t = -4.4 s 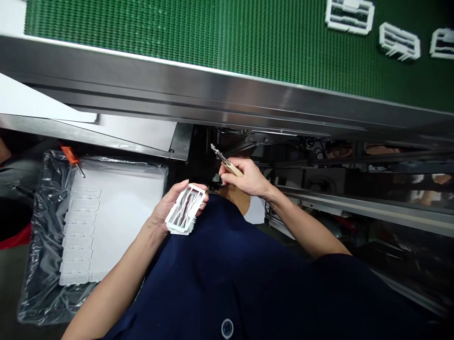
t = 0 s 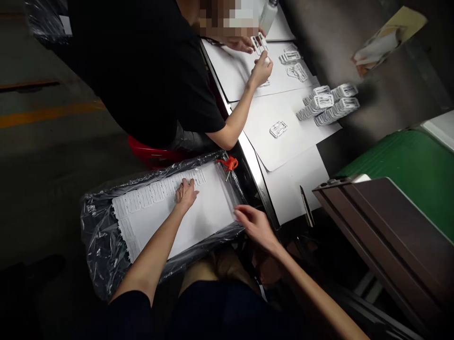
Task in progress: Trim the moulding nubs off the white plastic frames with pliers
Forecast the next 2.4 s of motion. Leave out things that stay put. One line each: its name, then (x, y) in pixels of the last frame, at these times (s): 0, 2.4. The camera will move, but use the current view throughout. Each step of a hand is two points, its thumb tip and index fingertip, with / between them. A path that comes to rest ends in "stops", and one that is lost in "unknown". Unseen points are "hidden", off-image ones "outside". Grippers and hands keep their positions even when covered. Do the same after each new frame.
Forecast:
left hand: (194, 190)/(190, 183) outside

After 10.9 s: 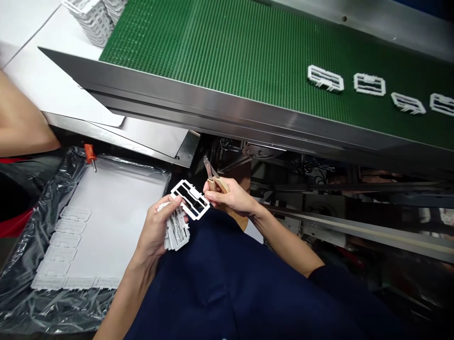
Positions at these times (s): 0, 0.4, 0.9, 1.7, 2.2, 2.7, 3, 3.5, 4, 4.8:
cutting pliers with tan handles: (214, 178) (211, 177) (217, 172) (215, 170) (215, 173) (208, 177) (206, 178) (205, 178) (202, 181) (200, 187)
stack of white plastic frames: (175, 229) (178, 230) (170, 230) (170, 229) (168, 233) (170, 235) (172, 235) (174, 234) (176, 234) (162, 222)
white plastic frame: (190, 199) (191, 200) (171, 195) (170, 194) (169, 196) (171, 200) (173, 200) (175, 201) (189, 205) (190, 211)
left hand: (185, 197)/(183, 204) (187, 199)/(186, 203) (164, 200)/(168, 209) (163, 197)/(168, 204) (164, 201)/(169, 208) (168, 204)/(169, 211) (172, 205)/(172, 207) (174, 204)/(175, 205) (182, 208)/(180, 218) unknown
right hand: (204, 196)/(208, 195) (201, 199)/(205, 195) (199, 200)/(203, 187) (199, 195)/(201, 183) (200, 196)/(201, 185) (190, 209)/(193, 189) (188, 210)/(192, 190) (186, 210)/(191, 192) (193, 199)/(199, 194) (192, 203)/(197, 201)

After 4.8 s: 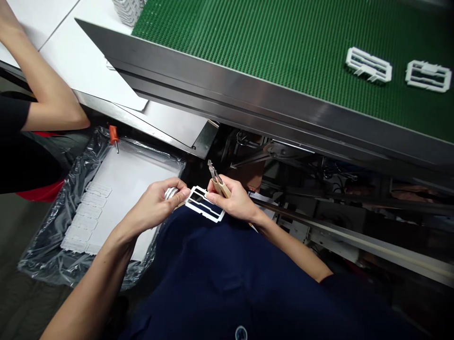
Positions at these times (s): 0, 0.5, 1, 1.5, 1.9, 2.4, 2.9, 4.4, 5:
cutting pliers with tan handles: (217, 180) (219, 186) (213, 181) (214, 182) (213, 183) (213, 182) (214, 181) (232, 211) (235, 215)
stack of white plastic frames: (177, 210) (170, 202) (164, 218) (165, 219) (163, 223) (162, 227) (162, 232) (179, 226) (187, 229)
white plastic frame: (205, 204) (205, 211) (202, 212) (203, 212) (202, 214) (203, 215) (205, 217) (209, 232) (214, 236)
right hand: (208, 196)/(213, 194) (205, 208)/(211, 199) (205, 206)/(206, 200) (206, 206)/(206, 198) (207, 208)/(206, 199) (208, 207)/(205, 199) (211, 209)/(206, 201) (242, 215)/(234, 200) (247, 212)/(254, 209)

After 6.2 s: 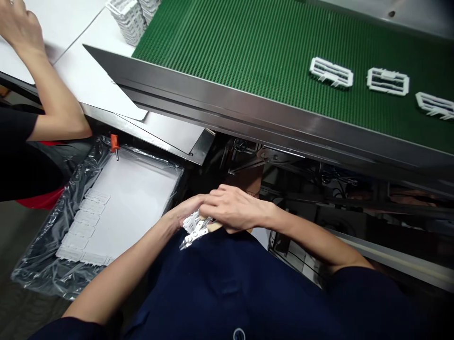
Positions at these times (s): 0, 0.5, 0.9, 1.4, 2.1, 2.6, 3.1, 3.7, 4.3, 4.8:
cutting pliers with tan handles: (201, 232) (218, 197) (331, 59) (279, 147) (256, 169) (230, 175) (220, 210) (219, 214) (232, 207) (229, 207)
stack of white plastic frames: (194, 224) (194, 217) (191, 214) (195, 216) (185, 215) (189, 213) (183, 208) (189, 205) (189, 215) (191, 213)
white plastic frame: (331, 73) (331, 73) (328, 64) (249, 159) (207, 185) (214, 185) (206, 218) (207, 222) (207, 227) (208, 229)
left hand: (218, 197)/(217, 206) (207, 193)/(210, 202) (198, 197)/(194, 205) (208, 185)/(217, 184) (197, 187)/(196, 191) (204, 187)/(207, 193) (205, 199)/(208, 197) (207, 202)/(205, 206) (210, 205)/(204, 213) (211, 207)/(207, 213)
right hand: (219, 222)/(208, 221) (234, 207)/(220, 194) (330, 82)/(335, 67) (260, 186)/(273, 157) (236, 183)/(242, 181) (219, 185)/(223, 178) (210, 216)/(215, 213) (208, 222)/(214, 216) (241, 213)/(237, 207) (237, 208)/(237, 204)

